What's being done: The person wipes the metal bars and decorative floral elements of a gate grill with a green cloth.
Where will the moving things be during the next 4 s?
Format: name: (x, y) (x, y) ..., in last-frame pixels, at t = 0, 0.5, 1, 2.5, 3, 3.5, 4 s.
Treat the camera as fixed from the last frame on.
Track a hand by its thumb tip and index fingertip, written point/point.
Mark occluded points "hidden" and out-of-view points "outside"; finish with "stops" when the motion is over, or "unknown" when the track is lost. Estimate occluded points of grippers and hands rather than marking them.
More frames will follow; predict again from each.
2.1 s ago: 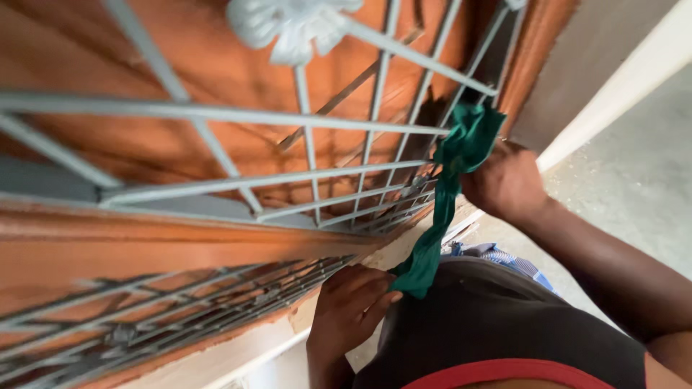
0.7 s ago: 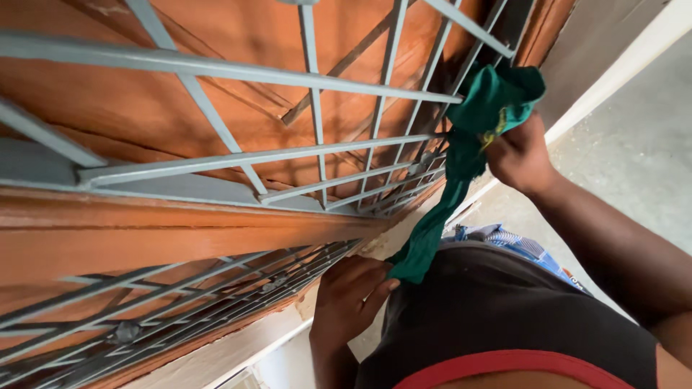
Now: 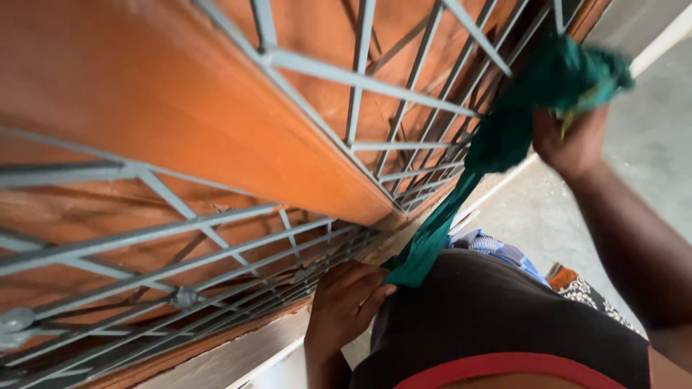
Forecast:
green cloth: (492, 151) (473, 158) (473, 151) (486, 151) (487, 153) (460, 158) (458, 163)
left hand: (393, 288)/(383, 282) (387, 296)/(376, 289) (386, 304)/(375, 296) (386, 300)/(375, 292) (384, 297)/(373, 290) (387, 302)/(376, 294) (386, 301)/(376, 295)
right hand: (544, 99)/(561, 74) (514, 122)/(512, 112) (511, 91)/(510, 93) (543, 91)/(544, 77) (518, 94)/(517, 83) (500, 102)/(499, 90) (495, 124)/(493, 128)

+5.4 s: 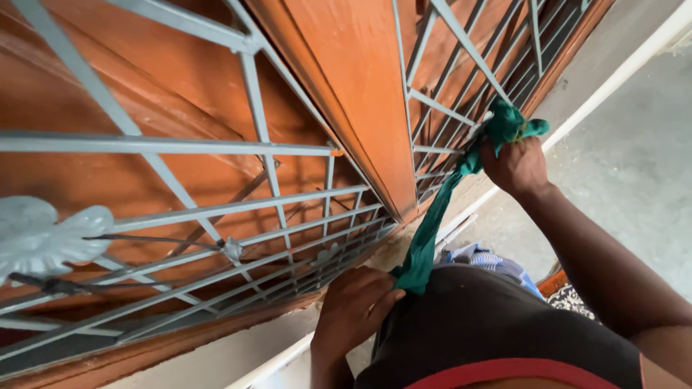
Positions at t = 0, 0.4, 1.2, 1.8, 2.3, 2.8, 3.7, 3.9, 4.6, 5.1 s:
green cloth: (456, 177) (460, 183) (451, 192) (456, 195) (444, 197) (449, 201) (447, 213) (450, 200) (446, 206) (456, 217)
right hand: (486, 139)/(487, 140) (495, 149)/(491, 147) (476, 176)/(478, 160) (471, 155)/(470, 153) (494, 143)/(478, 139) (479, 163)/(477, 152) (470, 168)/(474, 167) (487, 159)/(494, 169) (470, 167)/(477, 182) (471, 181)/(471, 181)

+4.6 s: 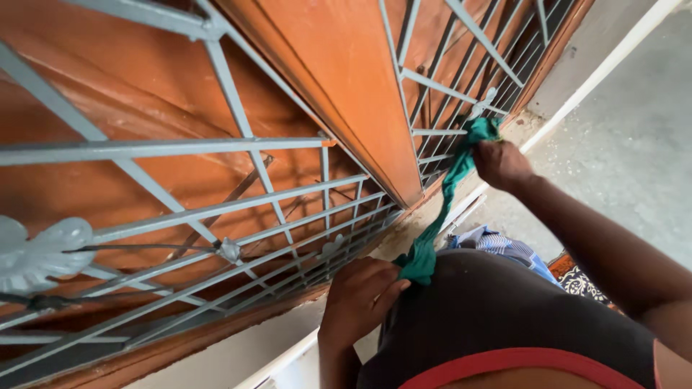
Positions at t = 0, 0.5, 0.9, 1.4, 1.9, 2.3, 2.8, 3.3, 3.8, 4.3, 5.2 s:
green cloth: (449, 189) (459, 200) (452, 194) (446, 199) (447, 203) (448, 203) (443, 201) (431, 193) (436, 198) (430, 197) (436, 197)
left hand: (408, 284)/(396, 279) (409, 282)/(396, 277) (405, 281)/(394, 276) (408, 282)/(396, 276) (415, 292)/(407, 285) (412, 288)/(403, 278) (409, 273)/(402, 263) (406, 242)/(398, 232) (416, 245)/(397, 243) (419, 231)/(403, 230) (421, 241)/(401, 243)
right hand: (473, 148)/(481, 163) (475, 163)/(474, 163) (469, 155)/(467, 157) (466, 161)/(470, 163) (459, 161)/(459, 160) (470, 165)/(467, 152) (468, 167)/(470, 166) (456, 184)/(457, 180) (455, 181)/(456, 180) (443, 191)/(444, 183) (445, 189)/(444, 180)

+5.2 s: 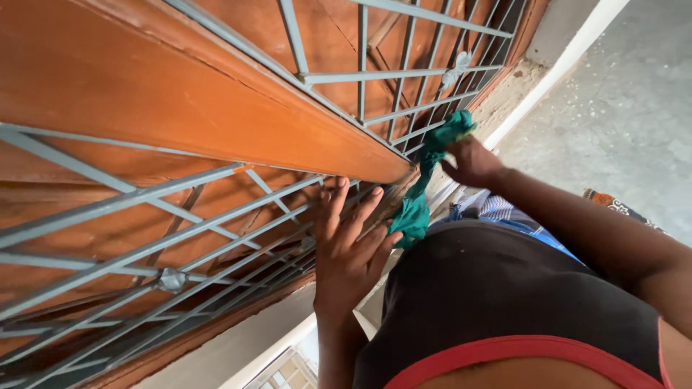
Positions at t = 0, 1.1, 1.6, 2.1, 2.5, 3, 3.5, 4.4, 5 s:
green cloth: (425, 173) (448, 182) (429, 187) (413, 173) (410, 176) (413, 179) (409, 177) (415, 174) (425, 166)
left hand: (398, 233)/(379, 236) (432, 256)/(421, 241) (393, 225)/(373, 221) (373, 208)/(356, 207) (372, 210)/(353, 207) (373, 206)/(357, 207) (372, 203)/(355, 205) (380, 194)/(362, 197) (387, 186)/(368, 191)
right hand: (442, 157)/(440, 148) (458, 145)/(461, 140) (456, 160)/(457, 152) (467, 162)/(471, 158) (455, 158)/(463, 155) (454, 156)/(457, 149) (462, 153)/(467, 151) (461, 148)/(451, 130) (484, 123)/(471, 110)

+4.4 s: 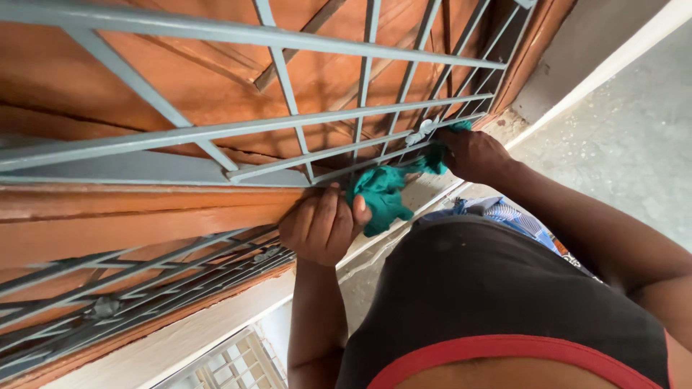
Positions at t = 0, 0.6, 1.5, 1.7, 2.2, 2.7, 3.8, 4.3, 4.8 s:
green cloth: (396, 176) (407, 170) (414, 165) (413, 165) (432, 156) (445, 141) (435, 150) (433, 148) (423, 157)
left hand: (356, 194)/(337, 194) (364, 187)/(344, 189) (368, 181)/(348, 182) (368, 182)/(348, 183) (371, 177)/(352, 177) (371, 176)/(353, 178) (374, 182)/(355, 181) stops
right hand: (446, 156)/(440, 136) (471, 136)/(461, 121) (458, 143)/(457, 116) (476, 127)/(468, 117) (501, 110)/(500, 96) (496, 110)/(498, 98) (483, 116)/(484, 117) (484, 117)/(489, 121) (473, 154)/(471, 127)

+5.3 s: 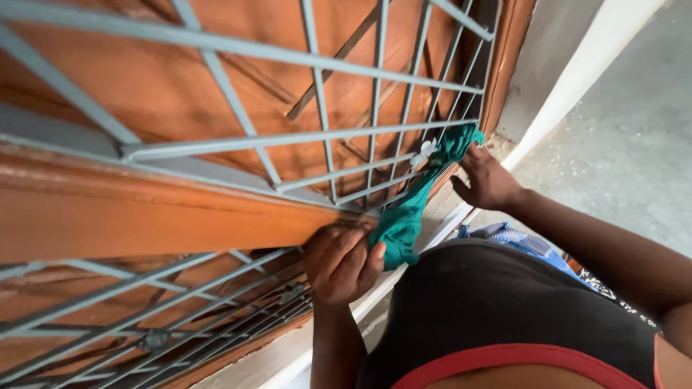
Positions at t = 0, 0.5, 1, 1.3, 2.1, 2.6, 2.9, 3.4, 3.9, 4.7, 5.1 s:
green cloth: (419, 194) (419, 218) (423, 215) (435, 213) (433, 211) (432, 208) (429, 209) (427, 216) (435, 210) stops
left hand: (383, 238)/(366, 241) (381, 308)/(361, 304) (382, 316)/(367, 309) (380, 320)/(368, 312) (386, 309)/(373, 302) (386, 316)/(374, 308) (385, 317)/(372, 310) (390, 319)/(377, 310) (390, 323)/(377, 316) stops
right hand: (455, 175)/(451, 155) (462, 172)/(456, 157) (468, 132)/(473, 110) (484, 118)/(480, 103) (458, 127)/(473, 116) (474, 138)/(472, 127) (486, 139)/(484, 126) (464, 149)/(458, 134) (469, 142)/(469, 124) (464, 139)/(458, 129) (489, 134)/(495, 122)

